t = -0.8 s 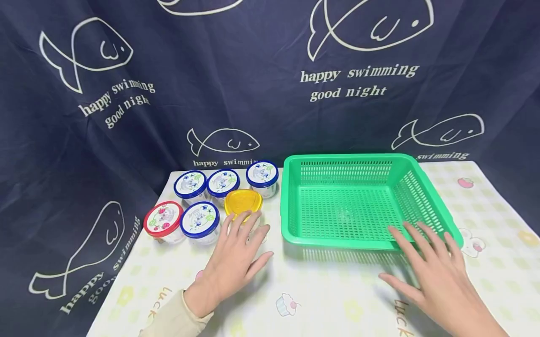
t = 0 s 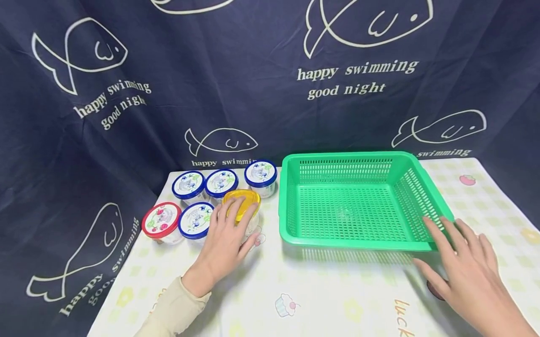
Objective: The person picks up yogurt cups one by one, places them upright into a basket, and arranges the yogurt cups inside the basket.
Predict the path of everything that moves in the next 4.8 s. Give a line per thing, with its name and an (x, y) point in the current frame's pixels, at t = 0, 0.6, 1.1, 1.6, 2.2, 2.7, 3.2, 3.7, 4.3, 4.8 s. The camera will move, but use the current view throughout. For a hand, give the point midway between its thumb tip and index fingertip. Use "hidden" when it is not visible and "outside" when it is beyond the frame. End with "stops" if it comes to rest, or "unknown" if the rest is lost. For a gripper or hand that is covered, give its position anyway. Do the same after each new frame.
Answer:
yogurt cup with yellow lid: (243, 207) (244, 206) (245, 206) (245, 206) (247, 205) (248, 200) (251, 189) (266, 178) (285, 168) (295, 162)
left hand: (263, 219) (259, 212) (257, 205) (258, 205) (260, 205) (262, 200) (265, 190) (281, 179) (300, 168) (311, 162)
right hand: (423, 240) (426, 241) (431, 247) stops

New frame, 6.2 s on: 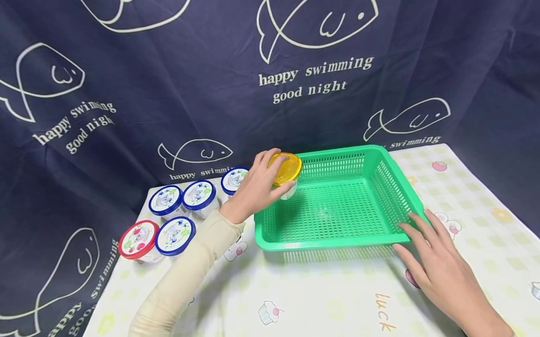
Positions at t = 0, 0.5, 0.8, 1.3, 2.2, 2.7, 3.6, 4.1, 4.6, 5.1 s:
left hand: (297, 171) (299, 174) (300, 176) (300, 177) (298, 177) (298, 177) (275, 175) (259, 175) (250, 174) (250, 175)

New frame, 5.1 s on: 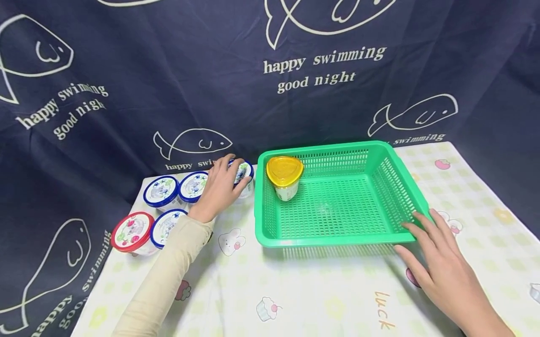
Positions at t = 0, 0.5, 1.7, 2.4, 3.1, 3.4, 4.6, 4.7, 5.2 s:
yogurt cup with blue lid: (240, 178) (239, 178) (237, 177) (237, 178) (237, 178) (237, 176) (230, 163) (230, 163) (236, 163)
left hand: (251, 169) (252, 170) (254, 170) (253, 168) (254, 169) (253, 167) (248, 157) (248, 157) (256, 159)

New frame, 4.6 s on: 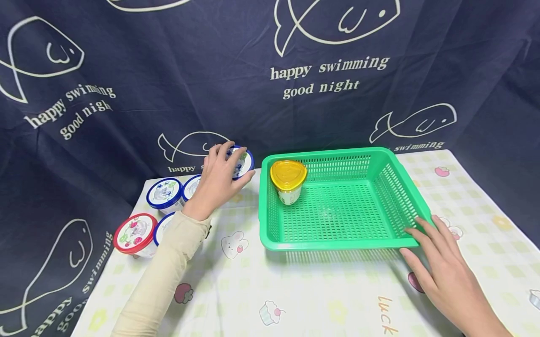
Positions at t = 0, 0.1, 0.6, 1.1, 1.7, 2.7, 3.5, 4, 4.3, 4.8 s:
yogurt cup with blue lid: (238, 166) (238, 165) (245, 166) (260, 170) (285, 185) (294, 198) (299, 205) (296, 207) (294, 209) (293, 212)
left hand: (254, 161) (254, 160) (263, 162) (279, 168) (305, 185) (315, 198) (318, 207) (316, 209) (314, 212) (313, 215)

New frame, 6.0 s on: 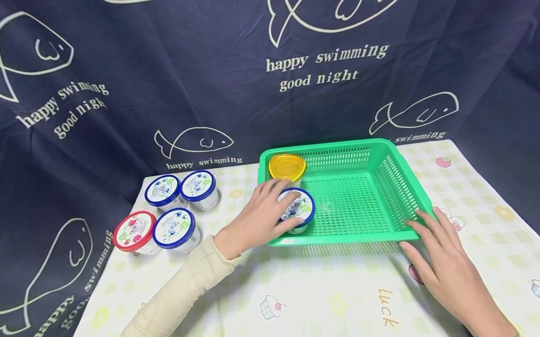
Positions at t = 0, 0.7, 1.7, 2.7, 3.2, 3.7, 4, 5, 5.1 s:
left hand: (306, 208) (291, 202) (277, 206) (247, 215) (235, 218) (222, 219) (215, 219) (198, 221) (198, 221)

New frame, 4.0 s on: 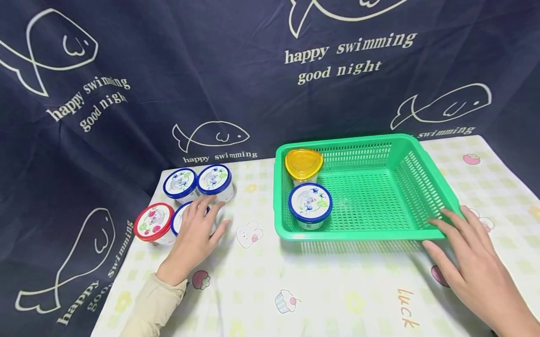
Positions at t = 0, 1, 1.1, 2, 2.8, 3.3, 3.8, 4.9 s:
yogurt cup with blue lid: (192, 222) (195, 222) (195, 221) (201, 216) (215, 203) (231, 189) (271, 172) (344, 160)
left hand: (231, 213) (215, 215) (214, 214) (220, 211) (236, 197) (255, 185) (293, 171) (364, 161)

